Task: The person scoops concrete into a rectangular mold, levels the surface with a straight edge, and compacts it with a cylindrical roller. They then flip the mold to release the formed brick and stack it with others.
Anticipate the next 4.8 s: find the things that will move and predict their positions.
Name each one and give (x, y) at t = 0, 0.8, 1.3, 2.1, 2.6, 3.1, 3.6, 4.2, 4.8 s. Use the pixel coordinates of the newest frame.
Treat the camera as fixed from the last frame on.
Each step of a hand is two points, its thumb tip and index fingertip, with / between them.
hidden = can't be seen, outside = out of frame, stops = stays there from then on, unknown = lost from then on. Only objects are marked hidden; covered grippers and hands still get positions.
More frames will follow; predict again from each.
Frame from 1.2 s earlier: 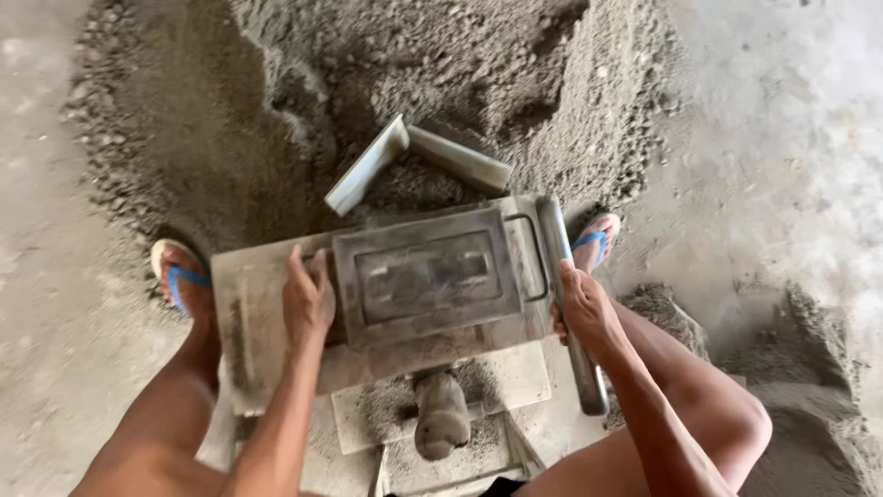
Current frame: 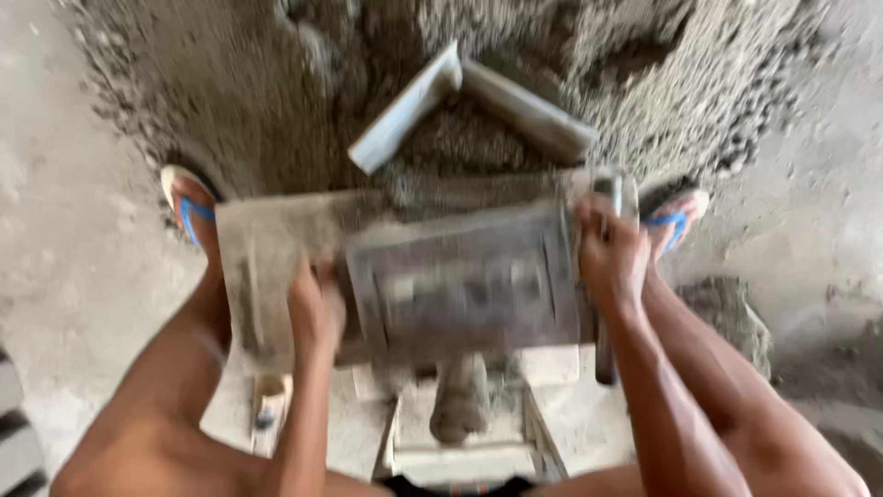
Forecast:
metal brick mold with handles: (462, 287) (477, 463) (458, 369) (456, 374) (456, 374) (456, 374) (456, 374) hidden hidden
dark metal mold lid plate: (462, 287) (477, 464) (466, 448) (483, 475) (262, 303) (274, 272) (275, 284) (275, 284) hidden
freshly molded concrete brick: hidden hidden (457, 449) (457, 449) (457, 449) (457, 449) (457, 449) (445, 429) hidden
left hand: (329, 275)/(337, 272) (358, 428)/(361, 439) (376, 370)/(383, 375) outside (276, 310)/(225, 313) (284, 283)/(239, 290) (344, 432)/(392, 428) (308, 382)/(377, 387) unknown
right hand: (577, 220)/(575, 219) (624, 429)/(595, 436) (556, 362)/(545, 360) outside (357, 383)/(337, 362) (330, 329)/(304, 297) (618, 445)/(584, 427) (550, 383)/(515, 388) unknown

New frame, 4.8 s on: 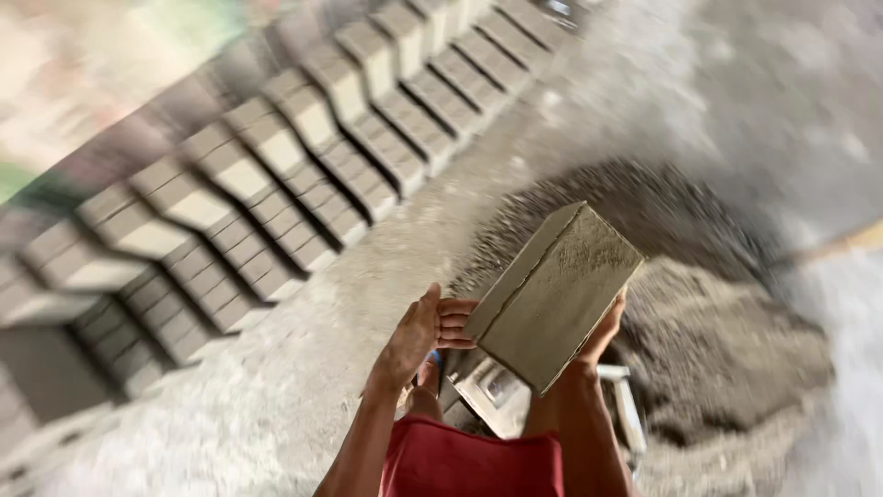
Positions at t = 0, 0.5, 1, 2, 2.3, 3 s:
freshly molded concrete brick: (555, 294) (167, 288) outside (70, 303) (87, 301) (80, 305)
thin wooden pallet board: hidden hidden outside (76, 319) (94, 317) (90, 321)
left hand: (439, 287)/(483, 320) (82, 315)/(108, 287) outside (28, 301)/(48, 303) (41, 301)/(58, 299) (58, 332)/(66, 324)
right hand: (626, 279)/(591, 254) (132, 237)/(157, 236) outside (90, 281)/(95, 290) (128, 291)/(125, 290) (92, 304)/(101, 310)

